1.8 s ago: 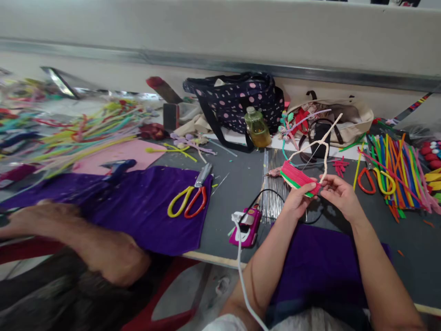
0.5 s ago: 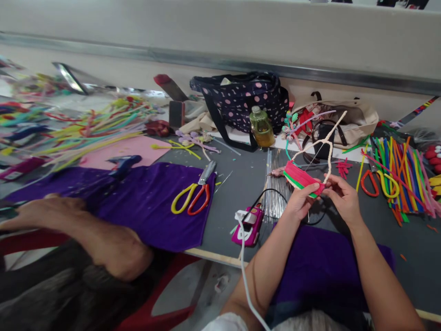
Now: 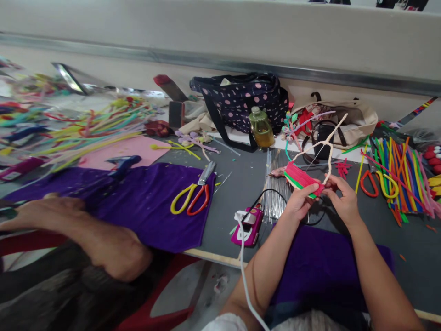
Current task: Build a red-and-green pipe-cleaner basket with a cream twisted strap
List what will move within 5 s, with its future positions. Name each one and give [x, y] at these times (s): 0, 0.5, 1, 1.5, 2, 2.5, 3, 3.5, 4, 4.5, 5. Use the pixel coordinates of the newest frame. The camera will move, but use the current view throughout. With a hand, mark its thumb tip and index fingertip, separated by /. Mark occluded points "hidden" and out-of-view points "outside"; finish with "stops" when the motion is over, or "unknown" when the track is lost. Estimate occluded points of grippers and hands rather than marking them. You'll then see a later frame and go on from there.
red-and-green pipe-cleaner basket with cream strap: [307, 175] [310, 173] [315, 170] [325, 183] [323, 189] [326, 187] [326, 187] [326, 184] [323, 171] [328, 161] [344, 152]
left hand: [319, 185]/[318, 183] [325, 191]/[322, 187] [316, 179]/[314, 175] [316, 180]/[316, 177] [311, 180]/[311, 177] [314, 183]/[314, 182] [312, 182]/[312, 181] [307, 178]/[311, 173] [315, 182]/[311, 167] [287, 167]/[309, 168] [340, 201]/[336, 188]
right hand: [325, 190]/[325, 177] [338, 183]/[338, 182] [343, 181]/[346, 183] [361, 180]/[357, 177] [358, 183]/[356, 180] [361, 181]/[359, 179] [360, 181]/[359, 179] [362, 181]/[359, 179] [355, 192]/[350, 184] [351, 192]/[346, 185] [337, 191]/[339, 188]

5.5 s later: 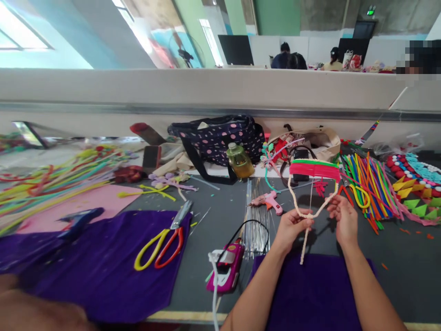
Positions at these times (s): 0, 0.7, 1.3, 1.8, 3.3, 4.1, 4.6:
red-and-green pipe-cleaner basket with cream strap: [314, 175] [329, 183] [329, 184] [329, 184] [306, 182] [286, 195] [293, 193]
left hand: [313, 222]/[311, 214] [317, 230]/[314, 222] [316, 231]/[314, 224] [317, 231]/[315, 224] [270, 205]/[289, 205] [261, 203]/[271, 213] [270, 205]/[272, 214]
right hand: [341, 200]/[331, 197] [355, 197]/[354, 196] [355, 199]/[354, 199] [356, 197]/[353, 199] [317, 219]/[317, 221] [310, 227]/[313, 231] [313, 226]/[314, 229]

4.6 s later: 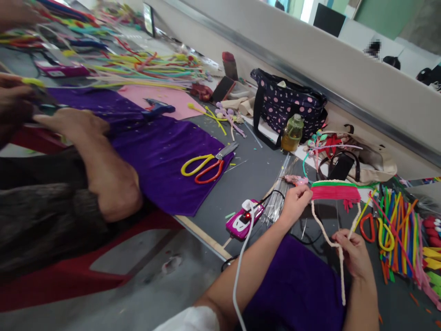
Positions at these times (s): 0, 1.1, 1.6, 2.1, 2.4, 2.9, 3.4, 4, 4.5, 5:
red-and-green pipe-cleaner basket with cream strap: [335, 195] [338, 195] [344, 199] [348, 209] [342, 224] [339, 238] [340, 221] [341, 220] [344, 232] [347, 263]
left hand: [310, 193]/[309, 202] [317, 196]/[312, 201] [306, 182]/[316, 191] [319, 192]/[317, 188] [314, 188]/[313, 206] [336, 219]/[336, 219] [327, 205]/[324, 204] [326, 204]/[324, 204] [331, 211]/[328, 211] [342, 229]/[340, 233]
right hand: [337, 236]/[334, 239] [339, 236]/[336, 239] [346, 241]/[342, 243] [371, 251]/[367, 256] [379, 258]/[379, 264] [361, 224]/[376, 224] [407, 203]/[398, 203] [379, 241]/[375, 244] [392, 245]/[385, 245] [355, 224]/[351, 221]

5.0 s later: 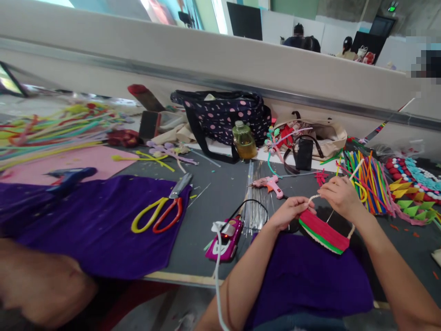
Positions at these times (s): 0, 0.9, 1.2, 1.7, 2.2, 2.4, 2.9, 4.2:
red-and-green pipe-cleaner basket with cream strap: [325, 229] [323, 228] [321, 212] [313, 201] [317, 206] stops
left hand: [311, 204]/[314, 208] [311, 205]/[313, 207] [303, 195]/[304, 197] [297, 191]/[298, 192] [305, 195]/[304, 195] [304, 195]/[304, 195] [322, 205]/[323, 204] [332, 202]/[332, 207]
right hand: [321, 194]/[318, 193] [321, 195]/[317, 192] [369, 180]/[365, 181] [348, 192]/[349, 191] [352, 192]/[350, 193] [352, 193]/[349, 198] [332, 203]/[326, 197] [334, 199]/[319, 193]

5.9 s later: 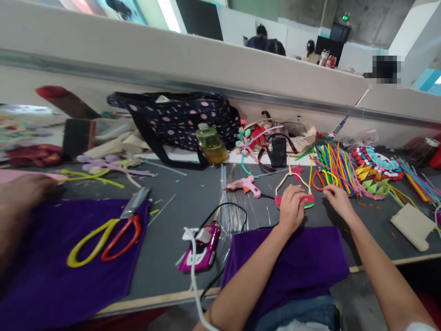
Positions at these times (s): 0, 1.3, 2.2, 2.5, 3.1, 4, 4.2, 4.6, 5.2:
red pipe cleaner: [333, 175] [333, 175] [333, 175] [333, 175] [333, 175] [334, 183] [335, 190] [288, 204] [299, 186]
left hand: [305, 200]/[309, 198] [297, 195]/[299, 202] [292, 190]/[291, 182] [296, 193]/[302, 192] [300, 195]/[305, 194] unknown
right hand: [325, 190]/[322, 192] [338, 176]/[341, 179] [351, 166]/[354, 171] [350, 168]/[350, 171] unknown

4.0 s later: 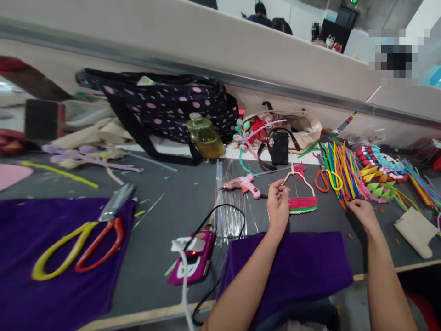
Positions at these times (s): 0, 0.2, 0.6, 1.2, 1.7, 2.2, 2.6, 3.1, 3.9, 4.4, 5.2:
red pipe cleaner: [347, 191] [355, 205] [325, 240] [319, 201] [318, 194] [329, 187] [328, 187] [321, 173] [308, 169] [299, 166] [299, 173]
right hand: [349, 204]/[351, 210] [359, 212]/[366, 220] [323, 272]/[324, 279] [338, 191]/[336, 192] [320, 179]/[321, 183] [328, 177]/[329, 178] [323, 181]/[329, 177] [326, 181]/[329, 182] unknown

